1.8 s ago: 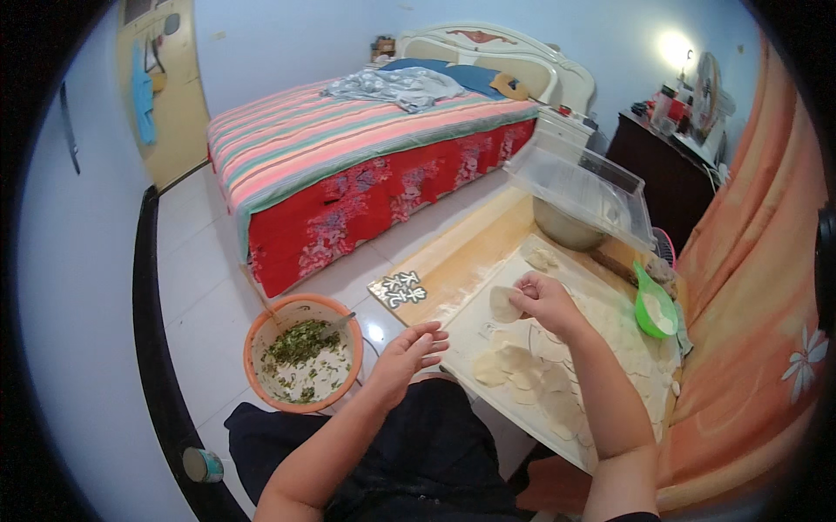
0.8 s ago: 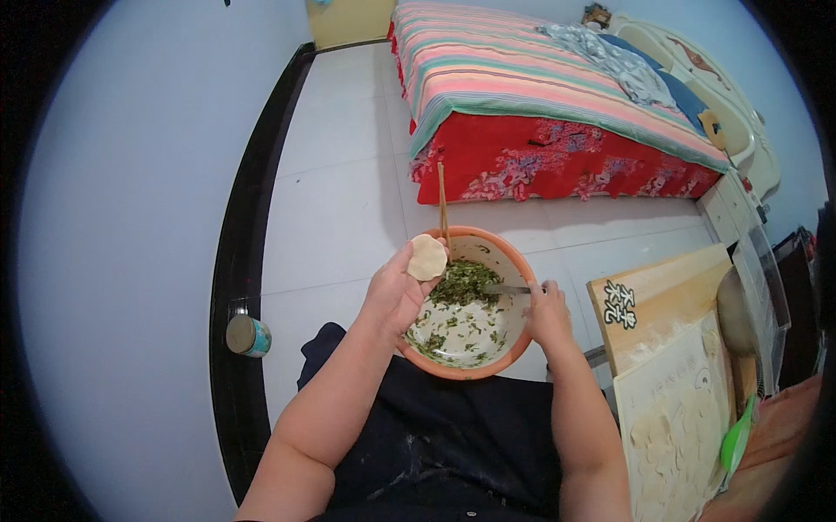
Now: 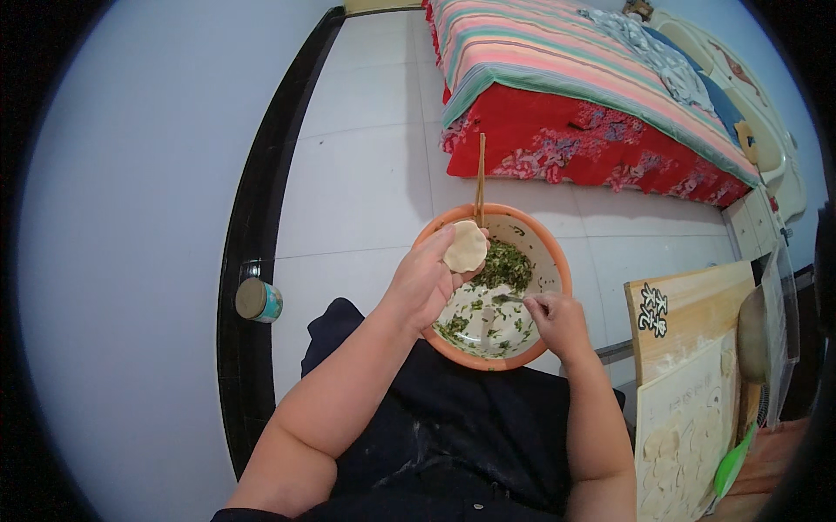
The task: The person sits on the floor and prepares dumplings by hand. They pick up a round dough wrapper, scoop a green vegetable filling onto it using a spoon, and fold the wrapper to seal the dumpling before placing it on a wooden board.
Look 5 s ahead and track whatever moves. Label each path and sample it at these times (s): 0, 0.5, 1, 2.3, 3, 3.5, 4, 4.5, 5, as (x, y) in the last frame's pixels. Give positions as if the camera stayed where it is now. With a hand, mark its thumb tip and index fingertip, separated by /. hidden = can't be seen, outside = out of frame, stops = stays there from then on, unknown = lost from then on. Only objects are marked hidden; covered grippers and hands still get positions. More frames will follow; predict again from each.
round dough wrapper (dumpling): (465, 247) (464, 246) (461, 246) (459, 247) (476, 253) (487, 270) (497, 288) stops
flat metal filling spatula: (512, 299) (515, 274) (481, 298) (503, 323) (515, 278) (557, 272) (548, 289) (546, 289) (543, 294)
left hand: (445, 227)/(473, 224) (446, 227)/(472, 224) (446, 228)/(469, 222) (443, 228)/(466, 224) (456, 226)/(489, 226) (467, 236)/(499, 247) (472, 244)/(515, 273) stops
right hand: (531, 297)/(532, 295) (523, 285)/(523, 277) (501, 299)/(501, 303) (538, 301)/(526, 313) (543, 326)/(544, 307) (602, 295)/(591, 291) (598, 298)/(595, 294) stops

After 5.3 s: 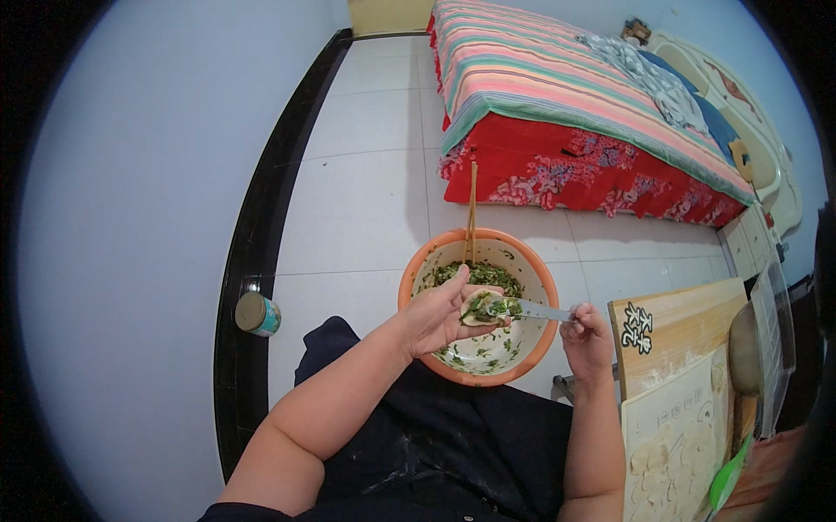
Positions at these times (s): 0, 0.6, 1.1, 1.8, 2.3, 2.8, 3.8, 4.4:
round dough wrapper (dumpling): (483, 308) (482, 308) (472, 294) (473, 285) (487, 306) (487, 302) (491, 301) (505, 311)
flat metal filling spatula: (536, 311) (534, 313) (542, 306) (542, 311) (529, 318) (537, 311) (538, 311) (564, 316)
left hand: (461, 267)/(502, 293) (463, 268)/(499, 293) (453, 260)/(486, 274) (450, 256)/(481, 268) (467, 267)/(499, 293) (465, 265)/(497, 287) (475, 287)/(499, 285) (498, 307)/(516, 296)
right hand: (584, 315)/(582, 316) (584, 314)/(582, 316) (595, 313)/(591, 313) (596, 316)/(593, 315) (579, 326)/(575, 324) (592, 321)/(587, 322) (537, 316)/(553, 292) (515, 339)/(511, 328)

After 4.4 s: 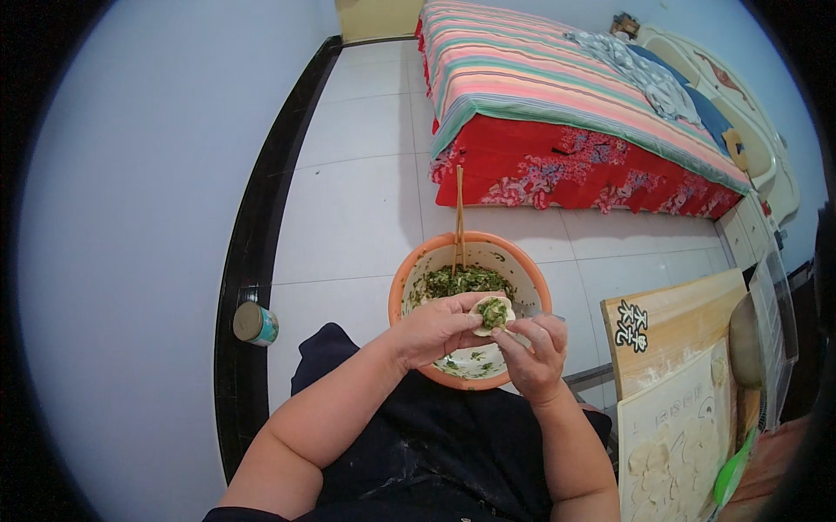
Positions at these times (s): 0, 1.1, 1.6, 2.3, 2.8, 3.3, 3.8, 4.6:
round dough wrapper (dumpling): (492, 315) (493, 322) (500, 317) (498, 317) (498, 317) (500, 326) (500, 330) (507, 333)
left hand: (485, 311)/(504, 298) (500, 332)/(505, 304) (496, 333)/(503, 290) (495, 330)/(501, 297) (496, 334)/(503, 298) (496, 345)/(505, 325) (497, 349)/(505, 329) (500, 352)/(507, 338)
right hand: (505, 343)/(499, 332) (507, 328)/(512, 320) (503, 338)/(520, 313) (516, 327)/(521, 317) (516, 330)/(521, 318) (515, 335)/(521, 326) stops

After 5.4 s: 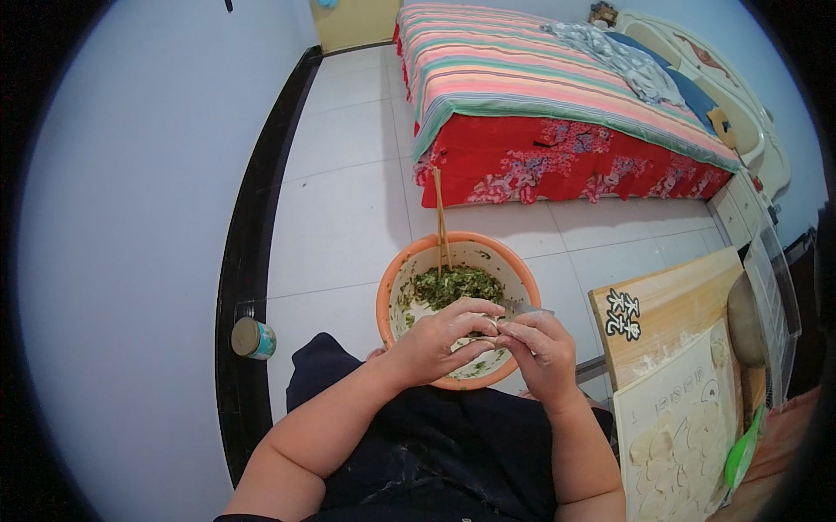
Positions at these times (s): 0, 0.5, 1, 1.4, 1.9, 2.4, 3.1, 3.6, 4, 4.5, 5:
left hand: (489, 349)/(493, 331) (490, 343)/(487, 327) (494, 335)/(502, 305) (493, 333)/(502, 311) (494, 330)/(504, 316) (492, 333)/(504, 311) (493, 327)/(502, 301) (495, 327)/(506, 307) (492, 328)/(505, 312) (489, 324)/(502, 308) (486, 320)/(500, 311)
right hand: (503, 339)/(505, 324) (503, 335)/(506, 324) (509, 321)/(515, 309) (504, 328)/(505, 314) (504, 328)/(496, 309) (501, 332)/(499, 313) (507, 328)/(510, 318) (508, 323)/(514, 305) (503, 325)/(511, 309) (503, 322)/(509, 299) (503, 325)/(508, 297)

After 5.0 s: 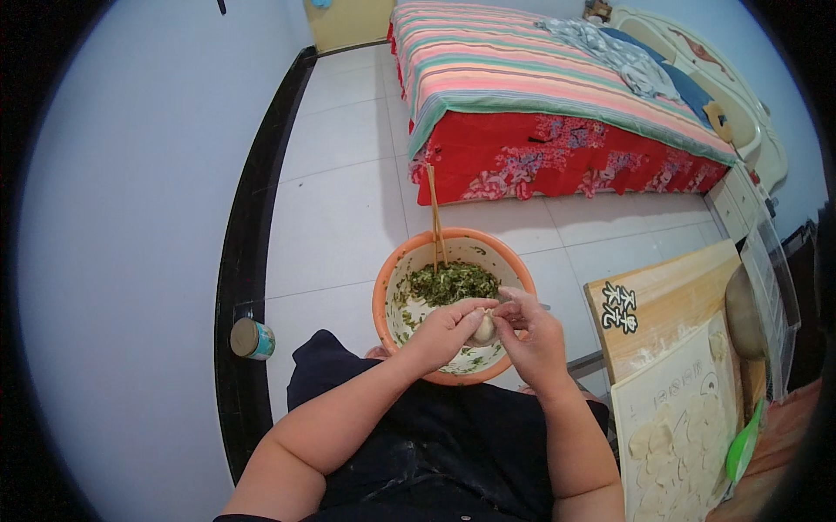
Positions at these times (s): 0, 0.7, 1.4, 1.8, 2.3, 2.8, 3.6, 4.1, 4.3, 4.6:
round dough wrapper (dumpling): (483, 326) (487, 320) (482, 313) (484, 317) (485, 312) (484, 318) (687, 385) (710, 355) (709, 363) (709, 363)
left hand: (480, 315)/(495, 305) (484, 316)/(494, 295) (490, 320)/(496, 293) (492, 320)/(500, 296) (478, 299)/(497, 297) (468, 285)/(503, 292) (656, 357)/(649, 358) (640, 368)/(640, 361) (633, 371)/(636, 368) (626, 384)/(631, 382)
right hand: (498, 320)/(502, 291) (502, 319)/(508, 285) (502, 317)/(512, 282) (502, 318)/(511, 286) (503, 319)/(516, 286) (493, 330)/(503, 292) (667, 387)/(679, 367) (696, 363)/(704, 351) (724, 398)/(727, 390) (714, 475)/(714, 471)

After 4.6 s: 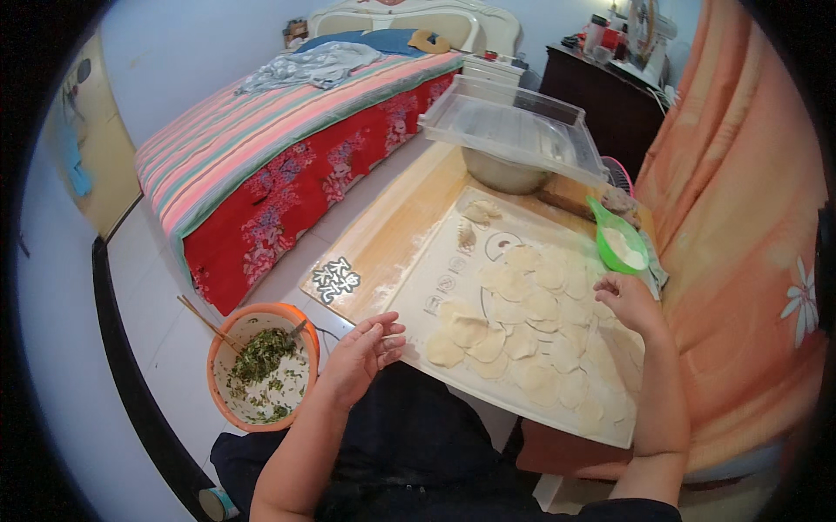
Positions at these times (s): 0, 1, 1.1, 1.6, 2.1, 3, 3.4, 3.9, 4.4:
round dough wrapper: hidden hidden hidden hidden hidden (551, 250) (298, 330) (229, 358) (207, 363)
left hand: (378, 326)/(393, 318) (371, 344)/(386, 335) (369, 345)/(382, 336) (361, 339)/(376, 331) (365, 343)/(379, 334) (360, 360)/(378, 348) (273, 337)/(310, 317) (216, 359)/(225, 344) (196, 360)/(206, 348)
right hand: (598, 295)/(598, 291) (545, 267)/(554, 260) (518, 258)/(530, 247) (468, 229)/(476, 221) (559, 250)/(559, 244) (557, 244)/(557, 236) (318, 340)/(311, 328) (271, 332)/(269, 334) (312, 328)/(311, 319)

